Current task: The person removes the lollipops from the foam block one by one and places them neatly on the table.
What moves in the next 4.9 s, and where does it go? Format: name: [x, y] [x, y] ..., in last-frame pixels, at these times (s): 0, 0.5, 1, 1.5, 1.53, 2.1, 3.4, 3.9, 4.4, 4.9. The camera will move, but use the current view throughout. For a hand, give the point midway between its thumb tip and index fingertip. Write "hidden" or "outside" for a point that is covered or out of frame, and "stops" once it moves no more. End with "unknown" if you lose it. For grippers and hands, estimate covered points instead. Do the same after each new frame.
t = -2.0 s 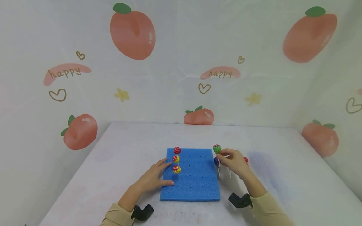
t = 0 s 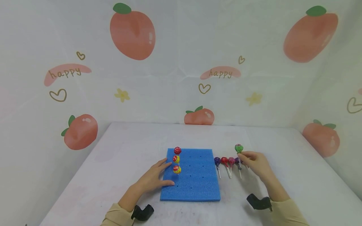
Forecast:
green lollipop: [239, 149] [245, 150] [251, 151] [253, 153] [253, 154] [254, 156] [253, 160] stops
right hand: [238, 156] [245, 157] [251, 159] [255, 161] [255, 161] [255, 164] [255, 167] stops

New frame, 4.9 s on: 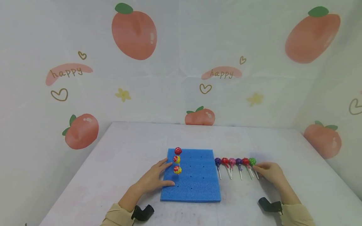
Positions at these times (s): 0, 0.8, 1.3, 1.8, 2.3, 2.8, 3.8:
right hand: [255, 169] [256, 168] [247, 163] [224, 164] [201, 168] [187, 172] [177, 173]

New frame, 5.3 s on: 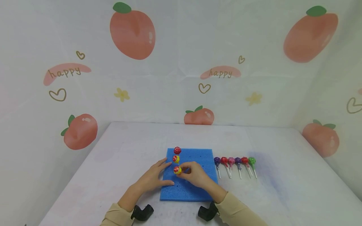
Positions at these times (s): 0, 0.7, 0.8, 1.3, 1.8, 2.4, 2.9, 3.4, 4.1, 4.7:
yellow and red lollipop: [178, 170] [179, 166] [180, 165] [187, 162] [195, 160] [204, 158] [210, 157] [218, 156] [231, 154] [240, 153]
right hand: [174, 175] [176, 172] [177, 171] [184, 168] [192, 166] [201, 164] [207, 163] [215, 163] [228, 161] [239, 161]

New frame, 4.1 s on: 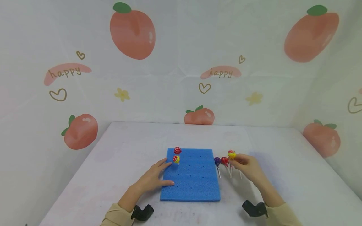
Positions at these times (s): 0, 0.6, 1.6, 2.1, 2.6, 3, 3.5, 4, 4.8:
yellow and red lollipop: [231, 154] [240, 153] [253, 153] [258, 154] [260, 154] [260, 156] [261, 157] [261, 159] [261, 161]
right hand: [229, 161] [239, 161] [252, 160] [258, 161] [260, 163] [261, 163] [261, 164] [262, 165] [261, 168]

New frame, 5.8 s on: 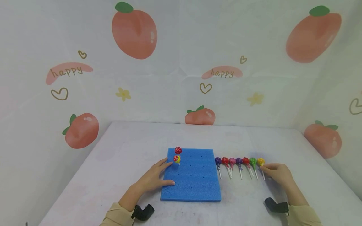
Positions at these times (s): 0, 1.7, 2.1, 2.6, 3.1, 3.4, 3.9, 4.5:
right hand: [262, 169] [262, 170] [262, 170] [262, 168] [258, 163] [252, 161] [239, 162] [212, 164]

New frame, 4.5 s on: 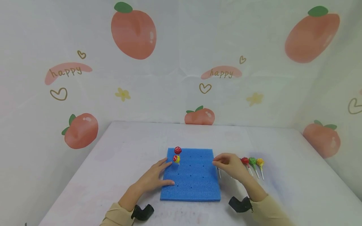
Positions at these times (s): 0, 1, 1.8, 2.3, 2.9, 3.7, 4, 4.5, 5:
yellow and red lollipop: [176, 159] [176, 159] [176, 159] [177, 160] [179, 156] [187, 154] [191, 154] [198, 154] [206, 154]
right hand: [212, 163] [180, 165] [175, 164] [175, 164] [176, 161] [185, 160] [190, 160] [197, 160] [205, 160]

